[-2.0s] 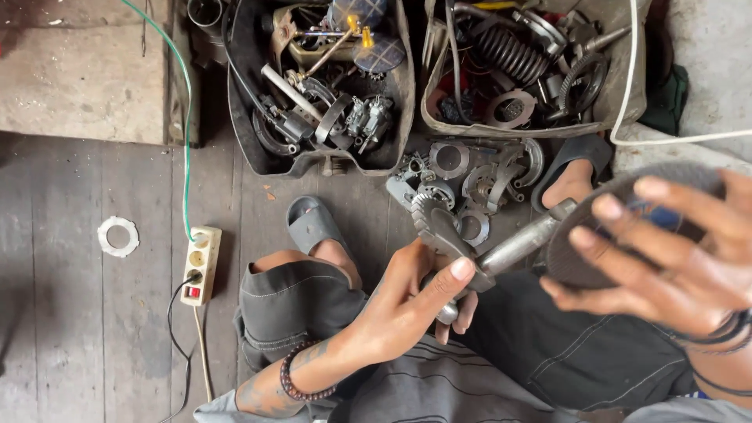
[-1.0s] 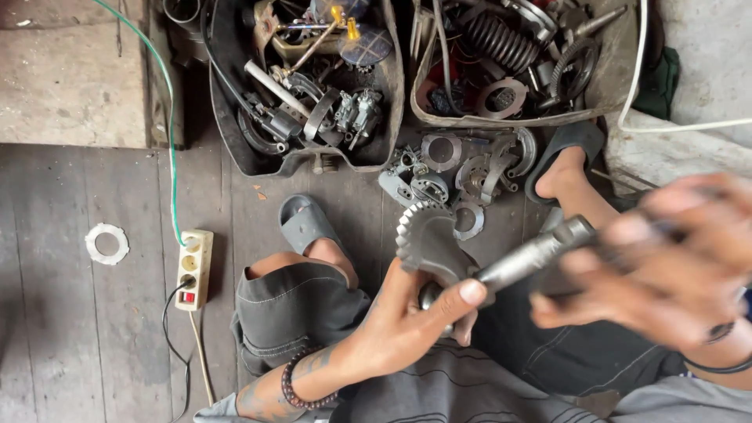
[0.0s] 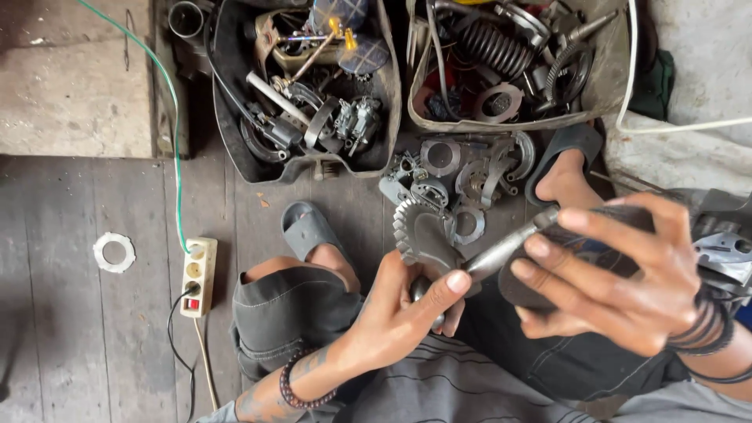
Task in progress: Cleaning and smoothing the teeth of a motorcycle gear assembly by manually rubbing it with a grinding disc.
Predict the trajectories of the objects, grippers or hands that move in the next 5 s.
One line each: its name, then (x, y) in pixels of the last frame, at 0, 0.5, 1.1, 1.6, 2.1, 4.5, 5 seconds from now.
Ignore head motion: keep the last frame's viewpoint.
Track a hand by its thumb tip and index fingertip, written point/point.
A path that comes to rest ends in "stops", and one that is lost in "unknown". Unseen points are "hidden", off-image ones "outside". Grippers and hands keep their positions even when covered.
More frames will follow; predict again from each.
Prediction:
steel shaft with toothed sector gear: (461, 261) (460, 259) (459, 252) (461, 248) (471, 259) (476, 277) (487, 279)
dark grinding disc with blue label: (578, 256) (591, 241) (648, 198) (622, 205) (617, 223) (590, 246) (589, 256)
left hand: (466, 273)/(454, 312) (450, 259)/(463, 284) (449, 255)/(461, 268) (467, 270)/(459, 285) (486, 289)/(453, 237) (487, 294)/(469, 253) (476, 263)/(471, 256)
right hand: (521, 264)/(522, 249) (527, 265)/(531, 250) (573, 268)/(598, 196) (557, 219)/(539, 212) (549, 220)/(526, 245) (603, 280)/(583, 248) (571, 218)/(541, 261)

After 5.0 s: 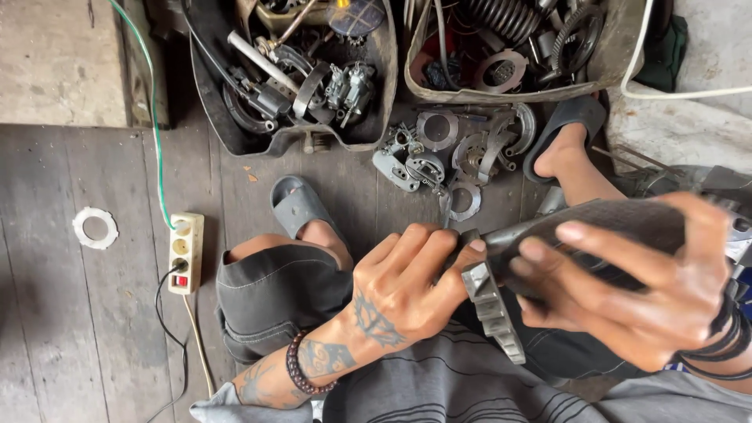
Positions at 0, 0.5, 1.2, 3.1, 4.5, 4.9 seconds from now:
steel shaft with toothed sector gear: (491, 270) (497, 269) (503, 287) (478, 274) (459, 256) (460, 253)
dark grinding disc with blue label: (597, 244) (603, 255) (581, 253) (593, 273) (625, 226) (623, 228)
left hand: (479, 254)/(475, 247) (476, 252)/(476, 263) (475, 264)/(478, 269) (496, 301)/(450, 254) (477, 287)/(421, 221) (478, 288)/(435, 230)
right hand: (579, 204)/(546, 250) (564, 247)/(538, 260) (523, 302)/(526, 275) (529, 270)/(535, 283) (530, 275)/(533, 243) (525, 263)/(528, 253)

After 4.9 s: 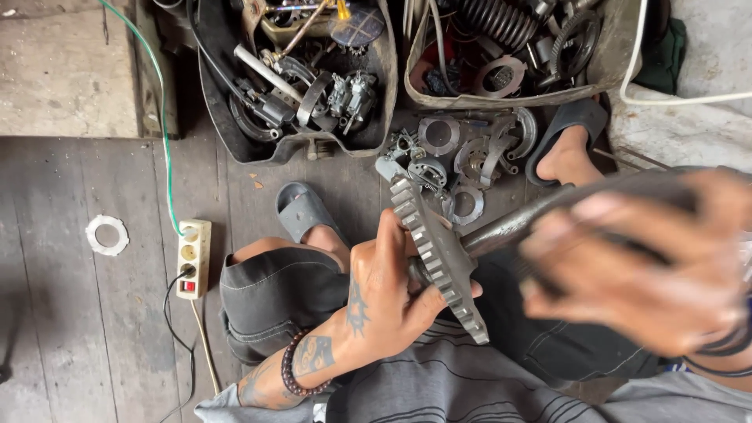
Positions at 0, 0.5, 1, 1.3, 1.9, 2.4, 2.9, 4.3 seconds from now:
steel shaft with toothed sector gear: (456, 249) (451, 241) (447, 226) (446, 216) (449, 230) (442, 239) (453, 264) (462, 269)
dark grinding disc with blue label: (617, 223) (597, 224) (679, 186) (658, 197) (611, 208) (607, 205) (554, 260) (570, 264)
left hand: (474, 283)/(431, 227) (455, 264)/(431, 210) (410, 214)/(459, 260) (429, 235)/(450, 273) (441, 264)/(427, 255) (431, 268)/(410, 267) (429, 288)/(401, 294) (443, 295)/(416, 298)
right hand: (522, 260)/(524, 250) (546, 238)/(519, 245) (596, 239)/(634, 180) (581, 251)/(609, 197) (538, 242)/(544, 220) (537, 234)/(542, 214) (504, 274)/(495, 272) (514, 259)/(516, 271)

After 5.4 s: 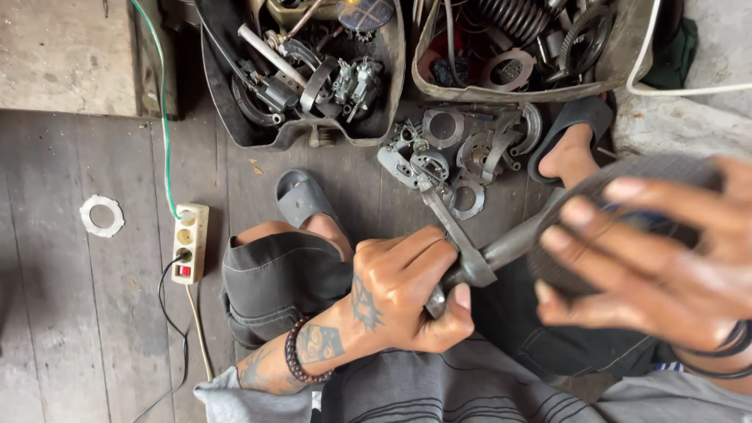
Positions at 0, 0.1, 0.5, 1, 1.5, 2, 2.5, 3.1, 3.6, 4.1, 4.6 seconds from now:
steel shaft with toothed sector gear: (477, 261) (477, 263) (482, 240) (482, 230) (484, 227) (483, 219) (487, 216) (492, 224) (478, 214) (480, 230) (481, 236)
dark grinding disc with blue label: (629, 223) (588, 254) (621, 220) (602, 235) (601, 230) (606, 225) (612, 220) (692, 186) (685, 181) (630, 209) (603, 234)
left hand: (466, 287)/(452, 272) (467, 287)/(452, 274) (476, 268)/(460, 254) (473, 259)/(467, 239) (466, 251)/(468, 233) (466, 246)/(468, 230) (468, 239)/(466, 224) (471, 245)/(468, 226) (469, 257)/(456, 252) (456, 266)/(450, 275) (462, 282)/(448, 269)
right hand: (538, 276)/(541, 246) (537, 283)/(529, 262) (540, 265)/(549, 224) (536, 251)/(529, 232) (533, 255)/(532, 227) (535, 257)/(536, 226) (533, 260)/(534, 226) (608, 232)/(622, 180) (607, 229)/(637, 175) (550, 253)/(573, 214) (532, 262)/(535, 243)

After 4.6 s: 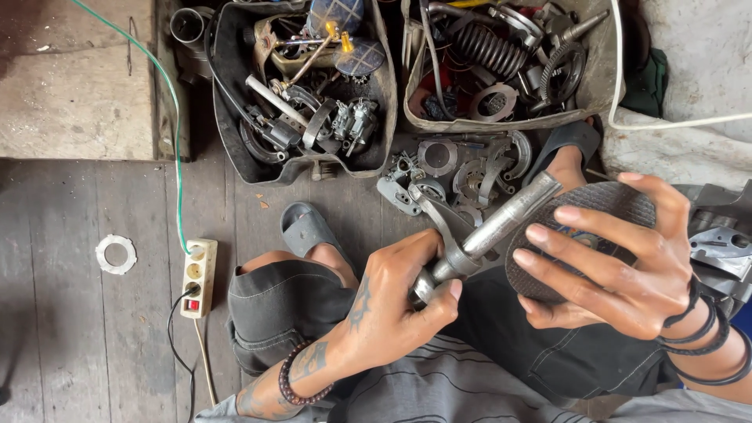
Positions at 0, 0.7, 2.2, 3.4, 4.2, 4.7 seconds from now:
steel shaft with toothed sector gear: (466, 247) (461, 250) (477, 231) (467, 219) (458, 210) (466, 215)
dark grinding disc with blue label: (580, 241) (566, 238) hidden hidden (482, 242) (482, 242)
folded piece of dark sandpaper: hidden hidden hidden (522, 214) (483, 219) (547, 171)
left hand: (452, 290)/(438, 279) (451, 291)/(438, 275) (476, 295)/(495, 271) (462, 279)/(479, 252) (458, 269)/(462, 242) (461, 262)/(456, 242)
right hand: (519, 272)/(519, 253) (506, 277)/(502, 248) (486, 230)/(490, 219) (519, 242)/(507, 216) (520, 211)/(539, 211) (543, 187)/(559, 197)

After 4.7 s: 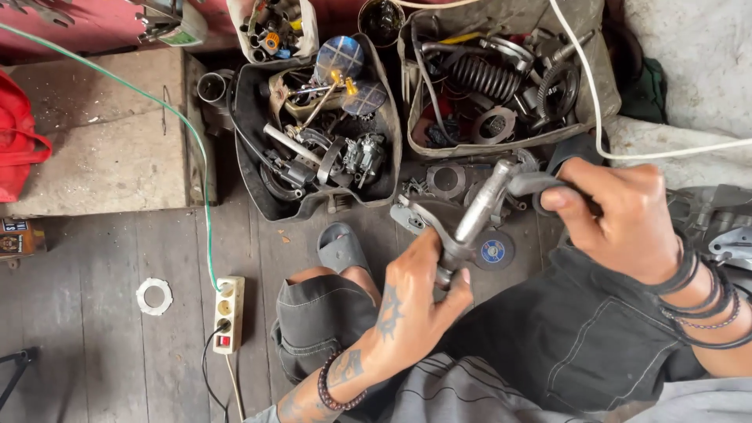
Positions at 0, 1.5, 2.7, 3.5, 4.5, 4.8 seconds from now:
steel shaft with toothed sector gear: (463, 233) (470, 246) (411, 232) (417, 246) (396, 238) (403, 243)
folded piece of dark sandpaper: (536, 188) (615, 173) (492, 210) (455, 262) (444, 257) (455, 260)
left hand: (462, 275)/(457, 257) (468, 288)/(460, 278) (393, 243)/(381, 196) (417, 263)/(356, 184) (389, 252)/(376, 202) (394, 247)/(381, 195)
right hand: (533, 202)/(550, 210) (595, 201)/(568, 179) (502, 224)/(494, 214) (483, 254)/(481, 248) (468, 253)/(463, 252) (477, 255)/(470, 259)

